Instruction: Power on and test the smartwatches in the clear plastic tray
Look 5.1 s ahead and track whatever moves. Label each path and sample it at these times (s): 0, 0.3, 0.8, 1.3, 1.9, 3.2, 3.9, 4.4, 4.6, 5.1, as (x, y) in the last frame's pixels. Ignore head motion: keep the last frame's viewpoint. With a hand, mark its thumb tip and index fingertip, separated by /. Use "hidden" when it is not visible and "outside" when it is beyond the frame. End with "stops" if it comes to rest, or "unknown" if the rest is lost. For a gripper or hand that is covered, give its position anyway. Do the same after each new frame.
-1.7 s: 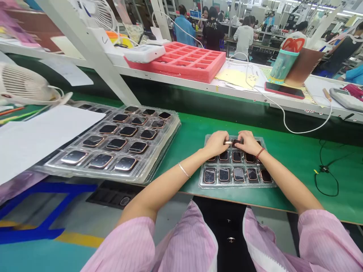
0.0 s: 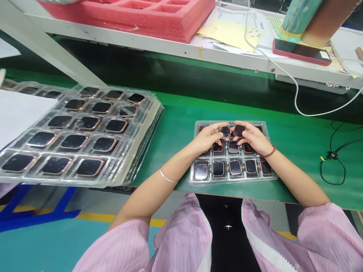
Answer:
right hand: (238, 133)/(234, 123) (238, 137)/(233, 126) (237, 134)/(234, 129) (235, 135)/(232, 132) (234, 136)/(231, 132) (236, 140)/(231, 132) (238, 131)/(233, 132) (236, 138)/(232, 132) stops

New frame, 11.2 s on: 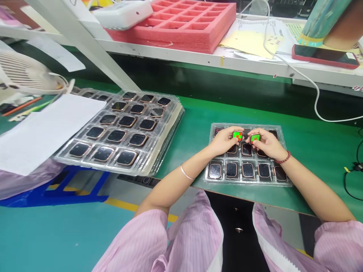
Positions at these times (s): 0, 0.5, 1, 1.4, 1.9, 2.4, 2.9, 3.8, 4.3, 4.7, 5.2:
rose-gold square smartwatch: (238, 136) (235, 138) (236, 138) (237, 136) (237, 135) (238, 136) (235, 136) (229, 122) (234, 127) (238, 134) (238, 134)
rose-gold square smartwatch: (255, 138) (255, 140) (255, 137) (256, 137) (254, 137) (254, 137) (252, 138) (263, 125) (258, 129) (256, 135) (255, 137)
left hand: (240, 141)/(244, 132) (242, 138)/(242, 137) (240, 142)/(242, 136) (238, 142)/(242, 134) (236, 141)/(243, 130) (239, 141)/(244, 131) (238, 143)/(242, 132) (227, 117)/(231, 121) (237, 129)/(240, 125) (240, 143)/(243, 128) (239, 141)/(243, 129)
right hand: (250, 143)/(248, 136) (250, 142)/(248, 139) (251, 141)/(248, 132) (250, 143)/(249, 134) (251, 144)/(249, 133) (253, 145)/(248, 133) (253, 144)/(246, 134) (265, 122)/(254, 125) (262, 127)/(253, 127) (250, 142)/(249, 127) (249, 143)/(249, 134)

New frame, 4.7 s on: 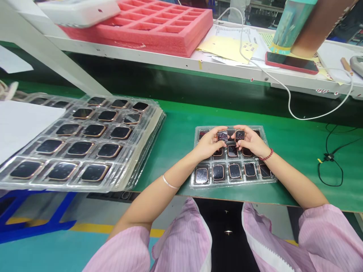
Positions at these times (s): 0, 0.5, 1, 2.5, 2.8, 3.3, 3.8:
rose-gold square smartwatch: (222, 136) (222, 136) (223, 137) (223, 139) (224, 140) (223, 139) (235, 157)
left hand: (225, 144)/(228, 129) (224, 143)/(228, 131) (224, 144)/(228, 131) (226, 142)/(229, 135) (226, 142)/(229, 137) (224, 144)/(228, 134) (231, 174)/(244, 153)
right hand: (235, 143)/(233, 129) (234, 144)/(233, 135) (235, 145)/(233, 135) (235, 140)/(232, 137) (234, 142)/(231, 137) (235, 145)/(232, 139) (238, 139)/(233, 132)

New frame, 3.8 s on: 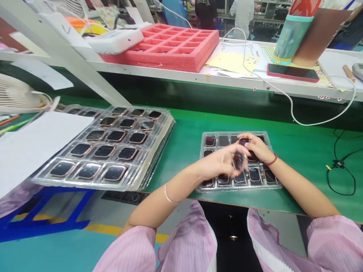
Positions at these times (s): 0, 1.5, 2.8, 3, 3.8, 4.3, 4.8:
rose-gold square smartwatch: (239, 160) (223, 139) (216, 139) (214, 139) (226, 139) (228, 140) (234, 141)
rose-gold square smartwatch: (244, 142) (244, 143) (274, 148) (280, 149) (243, 139) stops
left hand: (235, 177)/(247, 157) (231, 144)/(229, 136) unknown
right hand: (242, 144)/(238, 137) (249, 140)/(237, 137) unknown

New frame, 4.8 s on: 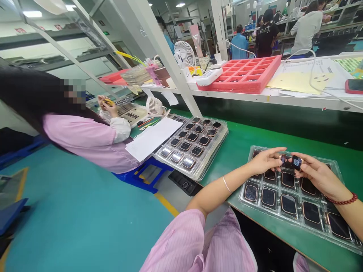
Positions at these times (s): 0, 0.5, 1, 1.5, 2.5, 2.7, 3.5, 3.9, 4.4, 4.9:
rose-gold square smartwatch: (286, 161) (285, 159) (284, 160) (278, 157) (269, 151) (274, 156) (273, 156) (273, 156) (273, 156) hidden
rose-gold square smartwatch: (296, 162) (293, 164) (293, 163) (294, 161) (293, 157) (286, 158) (287, 161) stops
rose-gold square smartwatch: (303, 163) (303, 163) (303, 163) (303, 163) (303, 163) (303, 163) (303, 163) (303, 163) (307, 165) (283, 156)
rose-gold square smartwatch: (325, 168) (325, 168) (325, 168) (325, 168) (325, 168) (325, 168) (326, 168) (326, 168) (331, 170) (308, 162)
left hand: (285, 164)/(287, 149) (287, 168)/(287, 153) (287, 166)/(285, 155) (282, 162)/(282, 153) (268, 148)/(273, 146) (270, 153)/(277, 152) (267, 151)/(274, 150) (284, 157)/(289, 157) (308, 170)/(308, 166) (285, 156)/(286, 147)
right hand: (298, 164)/(291, 154) (295, 165)/(288, 156) (295, 165)/(287, 156) (293, 165)/(288, 155) (291, 157)/(287, 156) (287, 155)/(282, 154) (304, 158)/(291, 156) (322, 165)/(320, 165) (316, 169)/(321, 169) (307, 161)/(299, 150)

